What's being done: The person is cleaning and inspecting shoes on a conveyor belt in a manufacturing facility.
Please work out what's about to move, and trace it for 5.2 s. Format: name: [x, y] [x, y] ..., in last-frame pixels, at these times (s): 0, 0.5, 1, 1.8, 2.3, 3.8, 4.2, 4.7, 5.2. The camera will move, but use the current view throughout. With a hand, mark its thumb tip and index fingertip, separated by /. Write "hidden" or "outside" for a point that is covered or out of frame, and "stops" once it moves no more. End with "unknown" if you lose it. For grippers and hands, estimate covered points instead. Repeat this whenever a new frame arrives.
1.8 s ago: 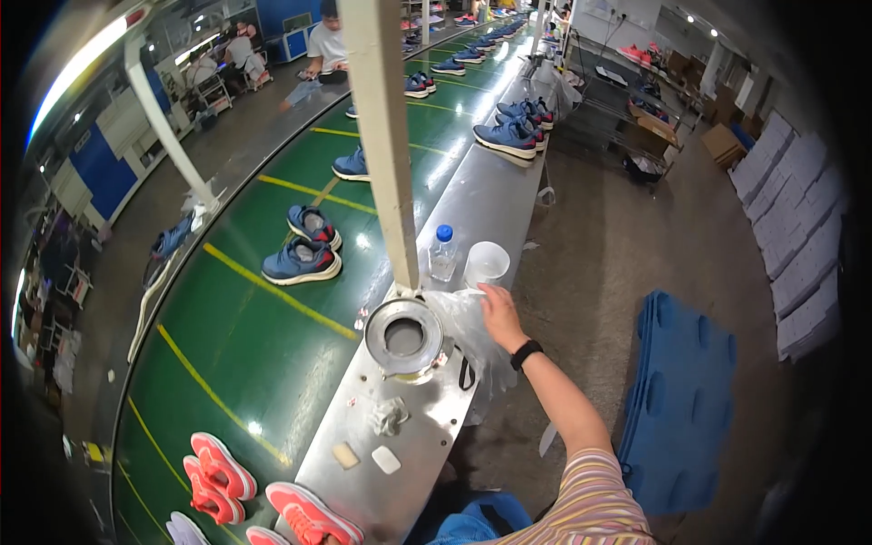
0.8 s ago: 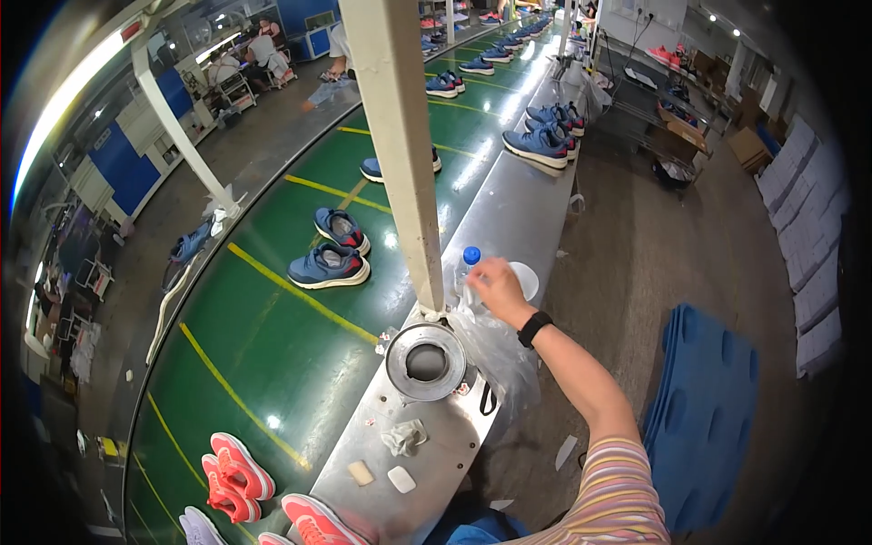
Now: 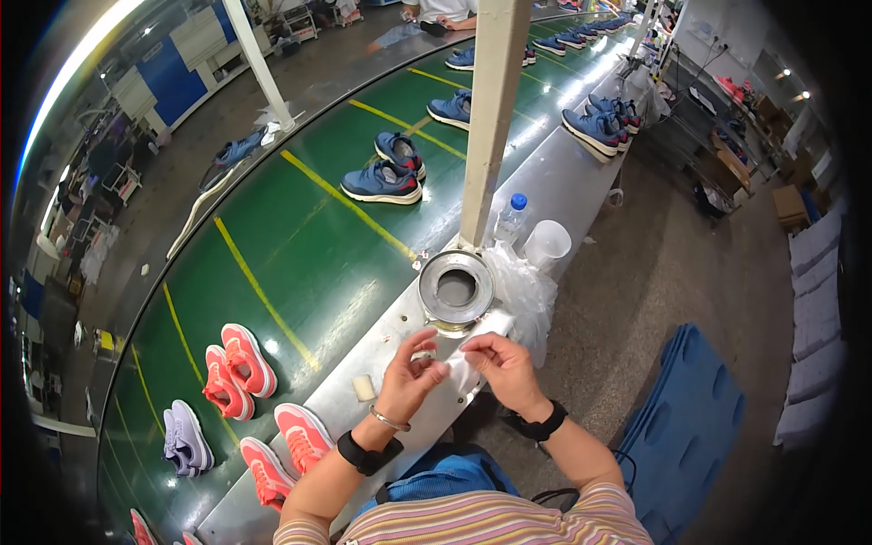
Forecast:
white cleaning cloth: [470, 360] [426, 393] [429, 375] [458, 294] [465, 270] [363, 401] [469, 282] [465, 287] [480, 270]
coral sneaker: [304, 436] [304, 436] [304, 436] [306, 444] [323, 432] [329, 427] [326, 430] stops
left hand: [445, 362]/[442, 347] [409, 383]/[410, 371] [426, 401]/[436, 385] [353, 485]/[335, 474] [359, 456]/[348, 461] [371, 456]/[370, 467] [363, 465]/[351, 469] [361, 472]/[350, 474] [358, 462]/[355, 472]
right hand: [467, 358]/[464, 351] [434, 390]/[429, 380] [443, 376]/[434, 367] [462, 289]/[460, 288] [464, 274]/[457, 266] [366, 400]/[362, 396] [471, 283]/[464, 277] [470, 284]/[463, 282] [480, 278]/[470, 269]

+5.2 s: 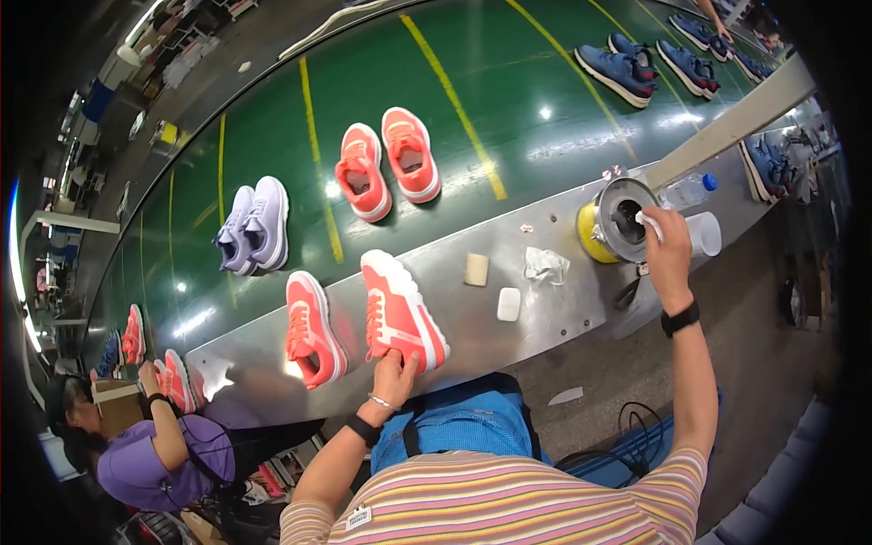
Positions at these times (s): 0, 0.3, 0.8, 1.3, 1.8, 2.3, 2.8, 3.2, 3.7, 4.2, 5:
white cleaning cloth: [650, 223] [476, 352] [438, 373] [445, 351] [445, 353] [444, 362] [440, 365] [445, 359] [437, 347] [462, 345] [464, 365]
coral sneaker: [401, 311] [398, 313] [399, 313] [398, 312] [395, 312] [395, 318] [397, 314] [395, 314] [389, 312] [393, 315] [383, 326]
left hand: [415, 353]/[404, 363] [414, 355]/[405, 361] [419, 357]/[411, 368] [419, 355]/[410, 370] [417, 353]/[406, 369] [416, 359]/[404, 376] [418, 356]/[409, 370] [422, 354]/[407, 368] [415, 352]/[401, 368] [414, 350]/[396, 367] [380, 343]/[382, 361]
right hand: [645, 230]/[642, 217] [470, 354]/[469, 344] [434, 369]/[432, 362] [435, 356]/[440, 349] [435, 350]/[441, 345] [435, 363]/[440, 357] [435, 367]/[438, 362] [444, 355]/[443, 349] [432, 350]/[436, 346] [456, 344]/[458, 336] [461, 365]/[459, 357]

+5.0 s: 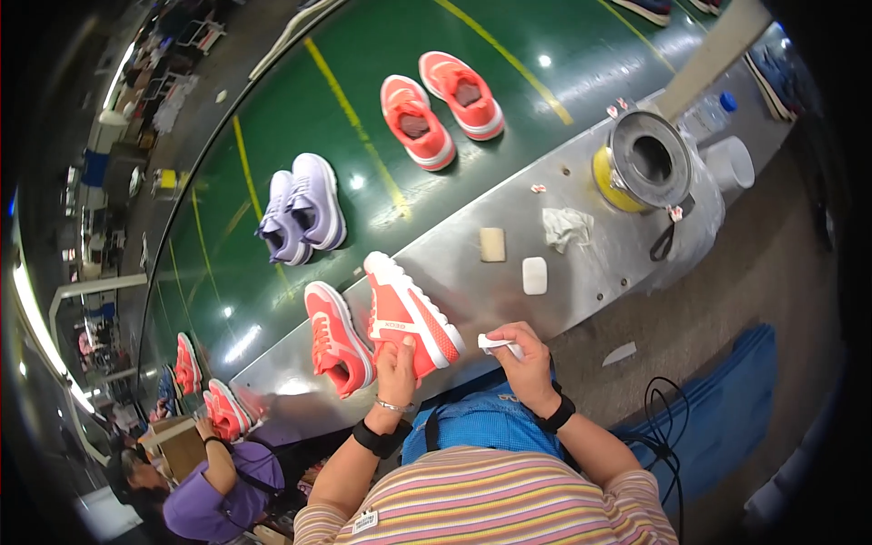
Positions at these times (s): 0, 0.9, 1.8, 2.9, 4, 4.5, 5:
white cleaning cloth: [497, 345] [541, 257] hidden [374, 359] [386, 320] [653, 164] [655, 162]
coral sneaker: [410, 313] [430, 313] [434, 287] stops
coral sneaker: [337, 339] [337, 339] [326, 331] [379, 392] [386, 375] [400, 350] [408, 367]
left hand: [407, 335]/[413, 352] [408, 379]/[398, 371] [309, 340]/[333, 331] [369, 413]/[381, 406] [392, 370]/[406, 359] [458, 293]/[471, 279] [428, 372]/[435, 353]
right hand: [494, 345]/[491, 337] [542, 259]/[532, 251] [431, 313]/[432, 295] [373, 359]/[376, 352] [398, 322]/[390, 311] [657, 164]/[654, 156] [672, 170]/[665, 162]

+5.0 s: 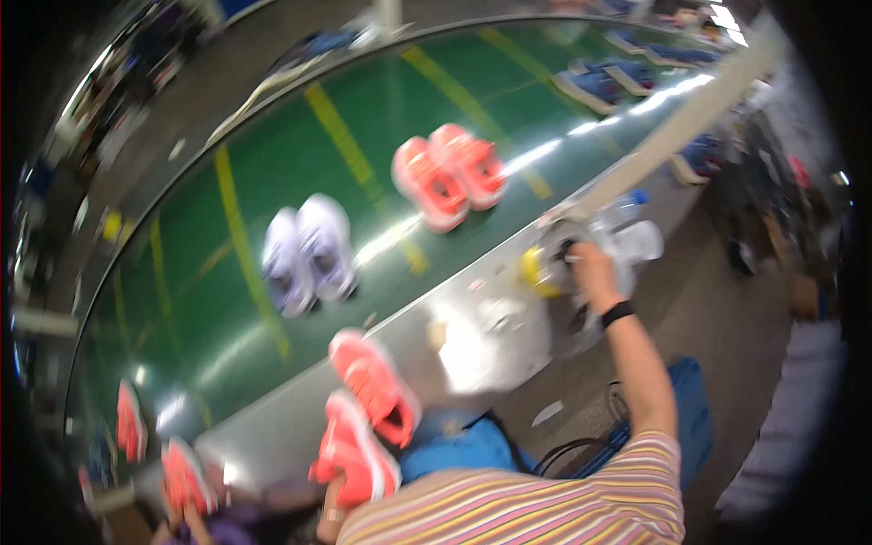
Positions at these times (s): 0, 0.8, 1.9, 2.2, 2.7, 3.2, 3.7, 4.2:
white cleaning cloth: [571, 256] [374, 423] [343, 415] [331, 437] [421, 384] [420, 394] hidden hidden
coral sneaker: [373, 386] [373, 386] [373, 386] [373, 386] [373, 386] [376, 368] [320, 259] [420, 133]
coral sneaker: [353, 452] [368, 449] [368, 462] [362, 472] [338, 399] [340, 380] [274, 290] [368, 140]
coral sneaker: [469, 165] [469, 165] [469, 165] [469, 165] [469, 165] [469, 165] [509, 152] [516, 159]
coral sneaker: [429, 183] [429, 183] [429, 183] [429, 183] [429, 183] [429, 183] [429, 183] [481, 179]
left hand: [373, 455]/[376, 439] [362, 482]/[366, 471] [332, 471]/[334, 450] [325, 474]/[331, 456] [313, 429]/[326, 413] [393, 446]/[384, 417] [311, 306]/[304, 287] [412, 159]/[407, 137]
right hand: [586, 261]/[579, 256] [375, 422]/[371, 419] [347, 415]/[345, 411] [338, 441]/[333, 437] [425, 382]/[418, 374] [412, 389]/[411, 383] [521, 172]/[525, 170] [505, 183]/[531, 170]

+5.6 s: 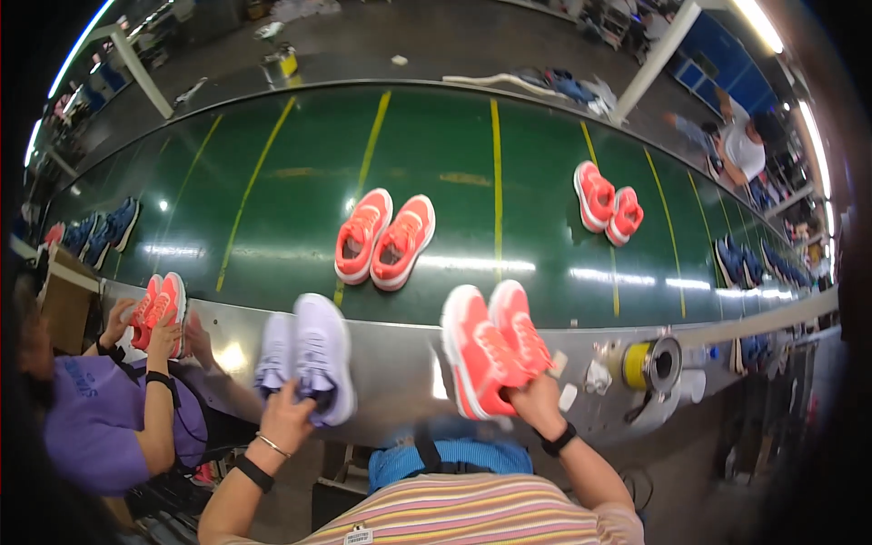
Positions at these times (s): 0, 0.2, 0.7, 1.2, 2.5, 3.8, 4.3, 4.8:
white cleaning cloth: hidden hidden [489, 391] [506, 409] [564, 379] stops
coral sneaker: [519, 331] [478, 337] [456, 360] [485, 377] [471, 382] [503, 394] [507, 397] [491, 388]
coral sneaker: [477, 352] [429, 366] [415, 384] [415, 384] [424, 364] [443, 399] [441, 403] [450, 393]
pair of lavender sneakers: [305, 357] [276, 353] [262, 361] stops
pair of coral sneakers: [383, 240] [383, 240] [381, 239] [340, 345] [357, 387] stops
left hand: [309, 422]/[315, 405] [275, 410]/[280, 392] [378, 296]/[381, 265] [352, 414]/[340, 393] [430, 400]/[406, 383] [432, 412]/[432, 395] [431, 430]/[431, 400] [448, 421]/[425, 389]
right hand: [509, 386]/[519, 377] [465, 392]/[480, 392] [474, 392]/[492, 379] [492, 405]/[502, 398] [494, 412]/[495, 383] [525, 423]/[516, 404] [530, 426]/[527, 400] [509, 415]/[529, 380]

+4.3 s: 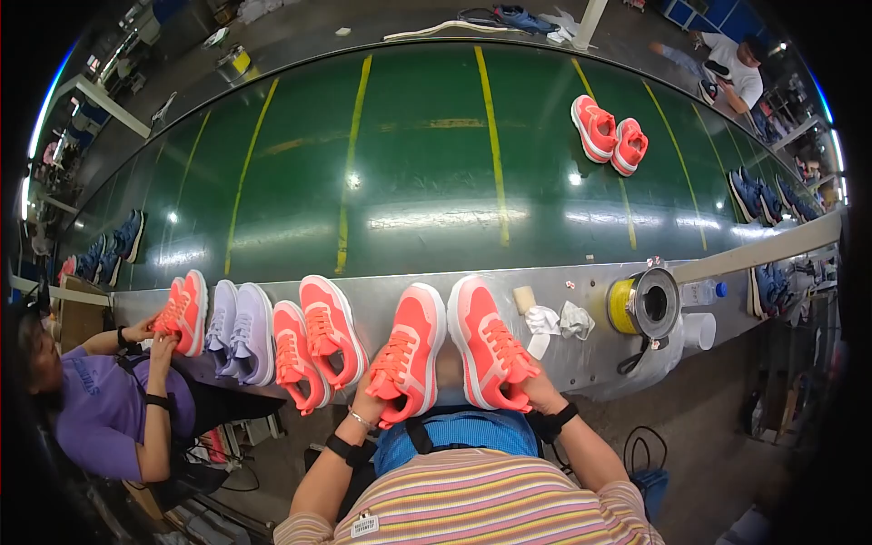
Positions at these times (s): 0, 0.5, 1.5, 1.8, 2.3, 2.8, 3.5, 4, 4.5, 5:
coral sneaker: [489, 345] [468, 334] [476, 337] [474, 337] [496, 300] [471, 290] [474, 318] [480, 320] [464, 305] [481, 274]
coral sneaker: [407, 353] [417, 343] [410, 342] [406, 341] [404, 317] [398, 295] [413, 318] [407, 323] [413, 308] [433, 295]
left hand: [398, 382]/[395, 351] [415, 373]/[387, 340] [401, 370]/[386, 333] [393, 342]/[383, 318] [372, 302]/[391, 303] [384, 294]/[409, 284] [398, 351]/[401, 331] [391, 347]/[398, 335] [414, 344]/[408, 321] [415, 345]/[408, 325]
right hand: [504, 375]/[501, 346] [479, 363]/[498, 323] [490, 357]/[493, 322] [483, 335]/[488, 307] [523, 285]/[506, 282] [497, 290]/[471, 281] [480, 349]/[480, 324] [493, 348]/[487, 330] [471, 341]/[485, 308] [463, 341]/[460, 321]

